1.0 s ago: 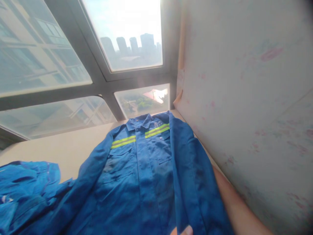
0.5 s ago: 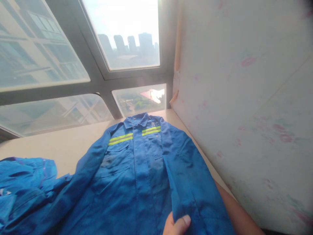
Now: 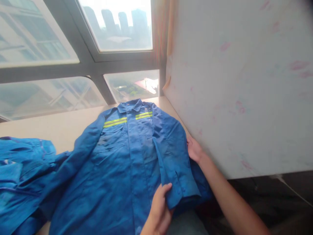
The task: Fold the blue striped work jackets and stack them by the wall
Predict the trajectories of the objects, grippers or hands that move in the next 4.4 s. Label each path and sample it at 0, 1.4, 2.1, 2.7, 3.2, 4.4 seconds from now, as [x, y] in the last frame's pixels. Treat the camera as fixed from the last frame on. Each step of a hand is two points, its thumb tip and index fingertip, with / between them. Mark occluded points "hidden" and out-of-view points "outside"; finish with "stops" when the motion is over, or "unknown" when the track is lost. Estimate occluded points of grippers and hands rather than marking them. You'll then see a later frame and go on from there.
blue work jacket with yellow stripes: [133, 160] [137, 160] [137, 160] [144, 152] stops
left hand: [173, 183]/[172, 180] [187, 207]/[190, 193] [172, 207]/[177, 203] [67, 208]/[57, 206] [32, 190]/[41, 190] [125, 221]/[128, 200]
right hand: [188, 139]/[181, 141] [185, 164]/[181, 159] [160, 131]/[160, 126] [162, 126]/[162, 122] [162, 126]/[161, 121] [164, 124]/[162, 120]

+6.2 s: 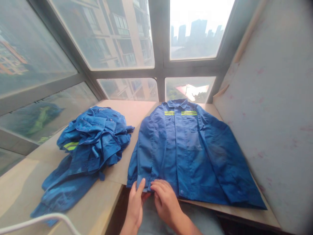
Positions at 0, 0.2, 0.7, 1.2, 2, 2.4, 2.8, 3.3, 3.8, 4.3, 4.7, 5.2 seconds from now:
blue work jacket with yellow stripes: [181, 149] [181, 148] [180, 147] [179, 146] [180, 146] [176, 146] [177, 147] [175, 144] [175, 146] stops
right hand: [158, 195]/[149, 191] [157, 200]/[148, 192] [163, 192]/[155, 183] [166, 161]/[161, 157] [162, 107]/[161, 107] [163, 109]/[162, 106] [200, 127]/[198, 122] [199, 137]/[198, 130] [205, 154]/[203, 147] [217, 161]/[216, 152] [238, 176]/[241, 169] [235, 168]/[227, 167]

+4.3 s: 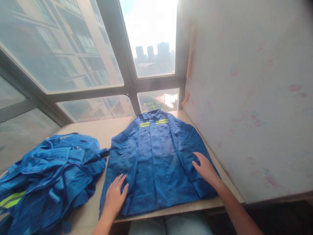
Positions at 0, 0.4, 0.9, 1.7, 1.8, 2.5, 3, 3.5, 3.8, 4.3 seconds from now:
blue work jacket with yellow stripes: [156, 159] [154, 161] [154, 159] [153, 161] [151, 162] [147, 163] stops
left hand: [127, 185]/[128, 177] [188, 188]/[190, 177] [207, 176]/[202, 169] [193, 186]/[189, 174] [186, 190]/[181, 178] [163, 199]/[161, 180] [163, 201]/[162, 182] [159, 202]/[160, 186] [158, 204]/[160, 188] [161, 202]/[163, 183]
right hand: [194, 163]/[192, 155] [212, 171]/[214, 164] [206, 165]/[202, 166] [176, 119]/[174, 118] [169, 120]/[168, 119] [160, 134]/[163, 132] [160, 128]/[161, 130] [153, 131]/[154, 132] [154, 133]/[155, 134] [157, 138]/[155, 135]

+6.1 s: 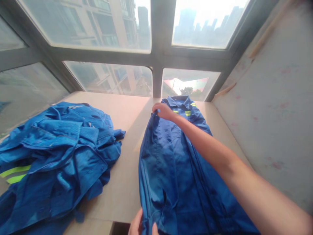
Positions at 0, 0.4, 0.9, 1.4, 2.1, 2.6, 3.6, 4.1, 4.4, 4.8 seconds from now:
blue work jacket with yellow stripes: [183, 166] [197, 161] [197, 160] [196, 157] [198, 158] [199, 163] [191, 157] [195, 159] stops
right hand: [158, 113]/[153, 114] [187, 121]/[181, 120] [176, 120]/[175, 115] [181, 126]/[177, 123] [173, 134]/[169, 128] [173, 138]/[172, 130] [162, 110]/[164, 107] [197, 117]/[196, 112] [193, 114]/[193, 110] [192, 116]/[193, 112]

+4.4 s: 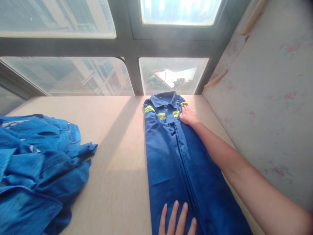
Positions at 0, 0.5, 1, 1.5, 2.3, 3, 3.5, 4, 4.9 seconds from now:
blue work jacket with yellow stripes: [184, 163] [182, 168] [183, 176] [176, 179] [179, 183] [188, 227] [191, 203] [184, 189] [180, 189]
right hand: [180, 113]/[181, 108] [179, 116]/[180, 111] [178, 188]/[174, 169] [172, 200]/[168, 179] outside outside [218, 161]/[210, 152] [222, 183]/[215, 171] [209, 175]/[202, 163]

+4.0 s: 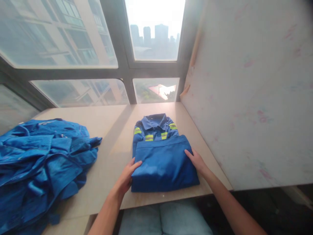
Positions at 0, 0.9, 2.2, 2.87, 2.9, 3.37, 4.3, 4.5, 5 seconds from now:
blue work jacket with yellow stripes: [161, 155] [159, 156] [160, 159] [162, 160] [162, 162] [163, 167] [156, 143] stops
left hand: [143, 160]/[144, 156] [139, 166]/[140, 157] [143, 163]/[141, 152] [152, 158]/[149, 148] [152, 159]/[148, 149] [153, 160]/[157, 150] [128, 147]/[132, 142] [135, 143]/[135, 140] [135, 149]/[134, 140]
right hand: [186, 150]/[184, 148] [178, 147]/[175, 142] [179, 160]/[176, 150] [173, 156]/[172, 146] [174, 157]/[173, 147] [171, 212]/[163, 199] [161, 123]/[164, 119] [162, 128]/[165, 123] [174, 140]/[176, 134]

